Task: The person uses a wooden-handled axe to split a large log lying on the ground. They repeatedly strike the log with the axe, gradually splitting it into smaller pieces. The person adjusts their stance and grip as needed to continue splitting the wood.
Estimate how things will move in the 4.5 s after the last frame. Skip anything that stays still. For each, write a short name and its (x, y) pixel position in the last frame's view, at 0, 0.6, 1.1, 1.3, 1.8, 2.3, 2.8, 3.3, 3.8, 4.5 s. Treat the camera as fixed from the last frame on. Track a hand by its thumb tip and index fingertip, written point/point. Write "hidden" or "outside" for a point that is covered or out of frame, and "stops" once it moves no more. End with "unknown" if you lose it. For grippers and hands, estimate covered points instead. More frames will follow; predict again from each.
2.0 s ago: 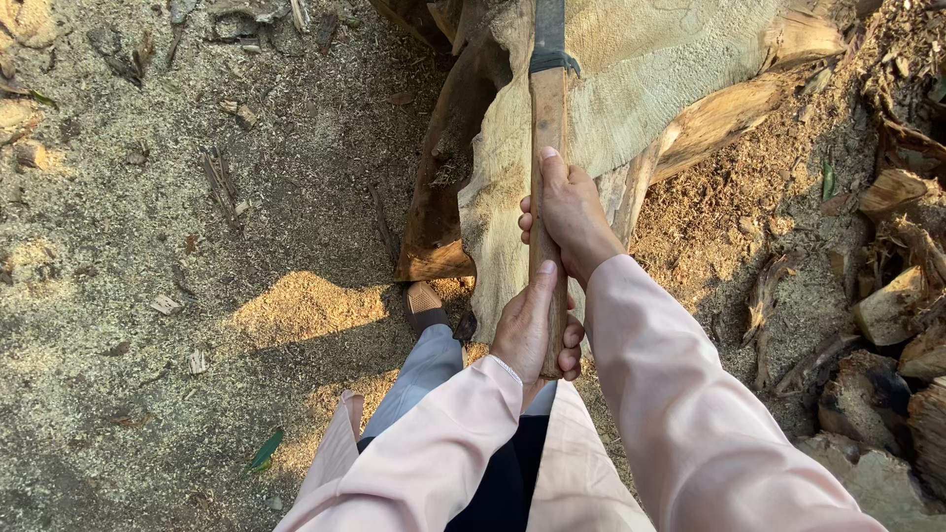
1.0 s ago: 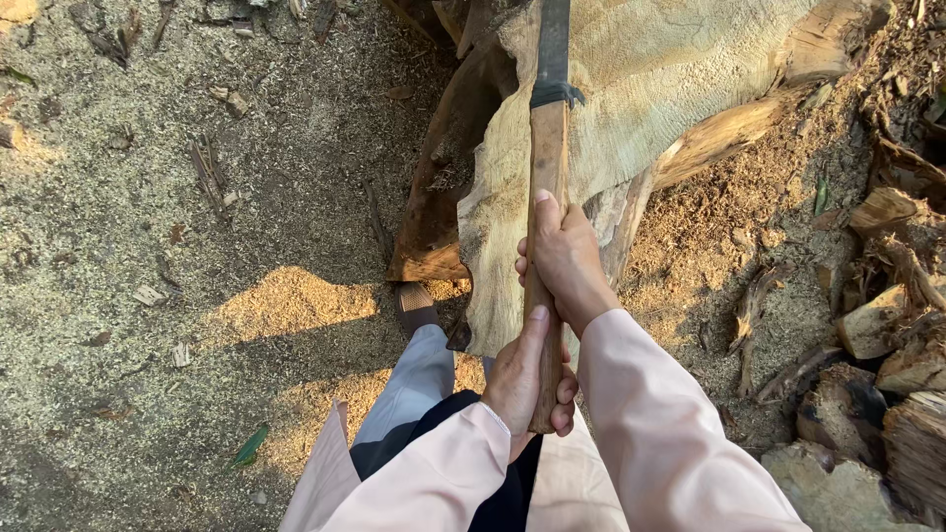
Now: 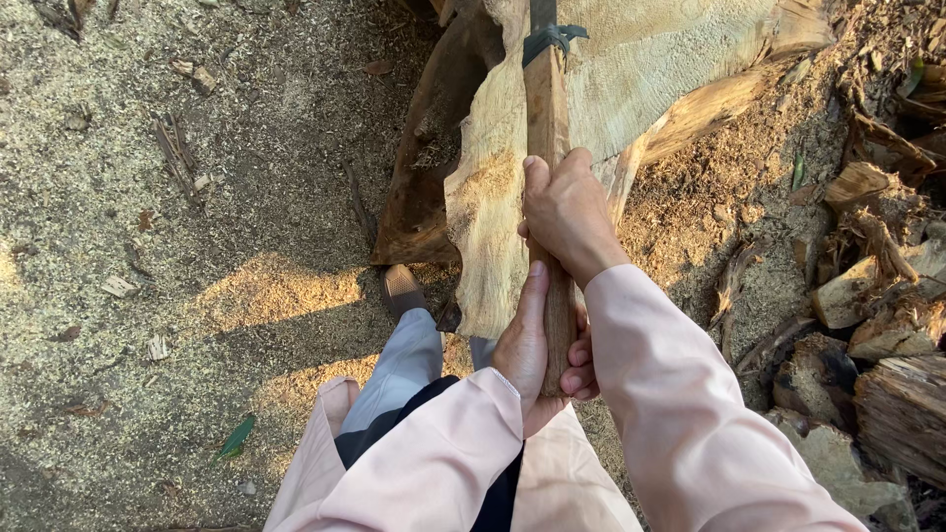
wooden-handled chisel-like axe: (548, 136) (543, 131) (536, 122) (540, 89) (510, 136) (510, 123) (507, 120) (504, 142) (504, 137) (510, 116)
left hand: (528, 264)/(580, 326) (527, 260)/(577, 331) (535, 241)/(556, 303) (556, 225)/(547, 267) (535, 268)/(533, 304) (542, 269)/(518, 286) (508, 237)/(530, 263) (517, 271)/(527, 306) (520, 257)/(534, 294) (531, 246)/(520, 276)
right hand: (532, 156)/(556, 182) (529, 154)/(551, 179) (529, 138)/(532, 162) (549, 95)/(517, 124) (517, 141)/(500, 173) (532, 127)/(499, 160) (521, 112)/(482, 136) (505, 151)/(491, 184) (506, 139)/(492, 171) (520, 113)/(485, 143)

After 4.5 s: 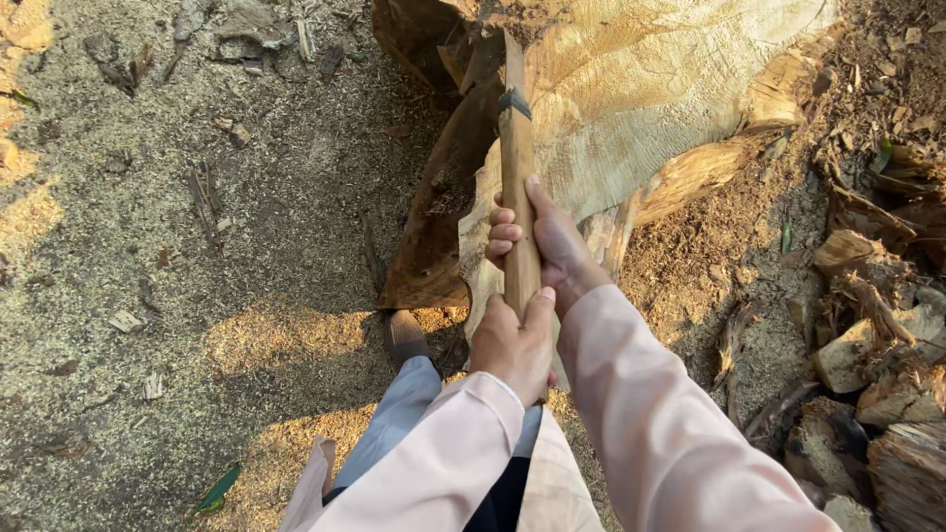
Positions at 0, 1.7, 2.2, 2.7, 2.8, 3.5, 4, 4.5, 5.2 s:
wooden-handled chisel-like axe: (519, 170) (510, 164) (530, 157) (544, 156) (522, 151) (535, 195) (530, 158) (532, 199) (592, 157)
left hand: (537, 287)/(526, 318) (522, 269)/(520, 302) (544, 246)/(551, 285) (528, 258)/(537, 296) (523, 267)/(539, 306) (595, 318)/(590, 327) (560, 237)/(586, 269) (568, 311)/(587, 353) (648, 263)/(718, 315)
right hand: (527, 169)/(494, 194) (680, 75)/(697, 88) (733, 98)/(777, 71) (526, 191)/(551, 163) (512, 207)/(540, 163) (542, 195)/(534, 207) (529, 154)/(526, 164) (534, 213)/(535, 225) (597, 185)/(597, 187)

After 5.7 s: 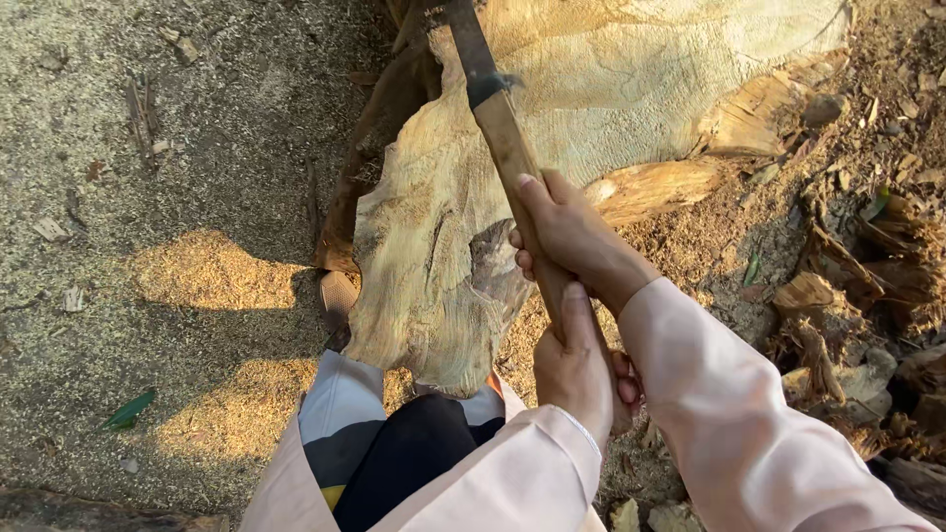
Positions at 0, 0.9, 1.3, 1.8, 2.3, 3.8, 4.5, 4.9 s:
wooden-handled chisel-like axe: (517, 166) (495, 144) (495, 145) (530, 162) (494, 163) (480, 177) (527, 108) (410, 176)
left hand: (572, 288)/(608, 331) (541, 271)/(600, 285) (522, 274)/(570, 298) (614, 318)/(600, 318) (564, 319)/(566, 327) (551, 359)/(528, 367) (583, 293)/(560, 309) (526, 315)/(518, 324)
right hand: (523, 176)/(517, 193) (503, 183)/(517, 169) (495, 202)/(517, 135) (540, 174)/(534, 185) (505, 166)/(492, 185) (456, 168)/(478, 187) (509, 79)/(520, 95) (399, 177)/(415, 179)

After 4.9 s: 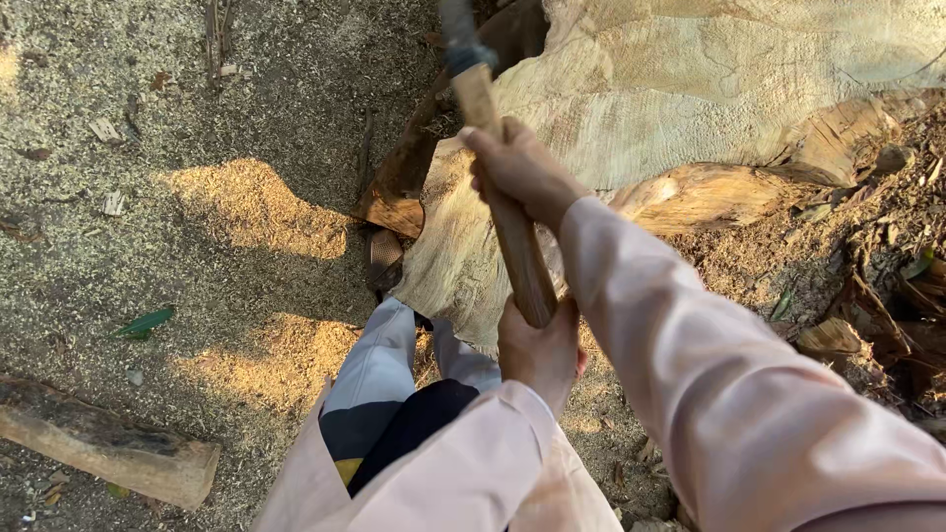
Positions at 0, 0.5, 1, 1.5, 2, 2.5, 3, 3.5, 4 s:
wooden-handled chisel-like axe: (488, 133) (571, 134) (562, 121) (570, 121) (567, 139) (566, 142) (588, 135) (571, 121) (569, 112)
left hand: (579, 291)/(566, 300) (612, 320)/(606, 319) (600, 315)/(572, 310) (630, 285)/(623, 298) (610, 306)/(606, 311) (613, 313)/(592, 312) (658, 306)/(663, 315) (618, 295)/(594, 299) (596, 296)/(580, 291)
right hand: (474, 134)/(485, 141) (564, 113)/(564, 133) (568, 99)/(548, 127) (552, 96)/(560, 129) (559, 105)/(551, 135) (558, 120)/(559, 141) (563, 122)/(579, 136) (556, 109)/(571, 113) (572, 103)/(569, 115)

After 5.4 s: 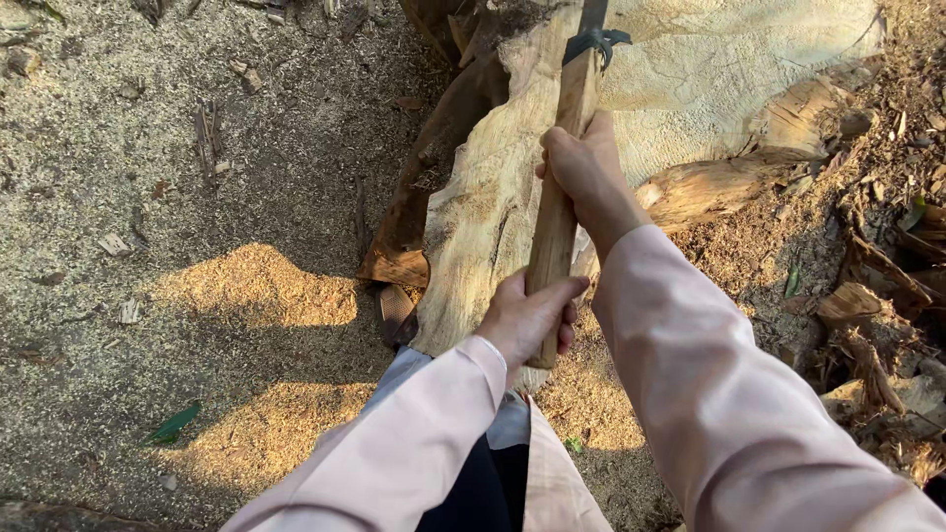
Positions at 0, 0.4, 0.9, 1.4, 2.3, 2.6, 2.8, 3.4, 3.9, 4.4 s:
wooden-handled chisel-like axe: (571, 126) (460, 232) (595, 306) (671, 308) (795, 208) (756, 204) (742, 197) (584, 317) (536, 292) (557, 298)
left hand: (587, 282)/(574, 297) (546, 379)/(524, 380) (536, 461)/(523, 430) (598, 432)/(576, 394) (746, 282)/(724, 241) (744, 331)/(698, 307) (685, 313)/(652, 271) (559, 466)/(533, 448) (497, 424)/(482, 430) (525, 421)/(499, 415)
right hand: (547, 134)/(564, 124) (445, 232)/(453, 228) (565, 297)/(562, 309) (661, 308)/(639, 309) (783, 199)/(746, 199) (738, 207)/(721, 206) (730, 201)/(705, 200) (589, 330)/(586, 320) (517, 304)/(543, 295) (538, 300)/(565, 291)

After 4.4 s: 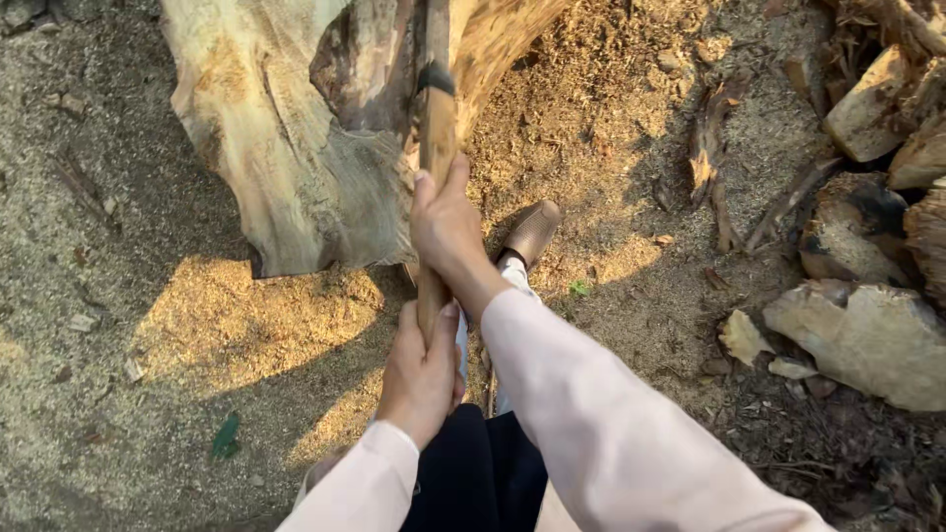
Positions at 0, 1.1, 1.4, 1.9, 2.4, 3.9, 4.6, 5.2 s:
wooden-handled chisel-like axe: (438, 145) (434, 205) (423, 247) (415, 258) (431, 246) (479, 249) (486, 234) (486, 191)
left hand: (453, 289)/(441, 297) (486, 393)/(466, 391) (516, 444)/(480, 436) (524, 472)/(484, 449) (572, 440)/(509, 428) (605, 448)/(584, 394) (650, 357)/(620, 358) (624, 357)/(580, 345)
right hand: (426, 160)/(463, 136) (436, 208)/(424, 218) (439, 245)/(408, 274) (436, 260)/(410, 285) (447, 236)/(432, 261) (491, 246)/(474, 239) (484, 222)/(476, 242) (484, 180)/(472, 192)

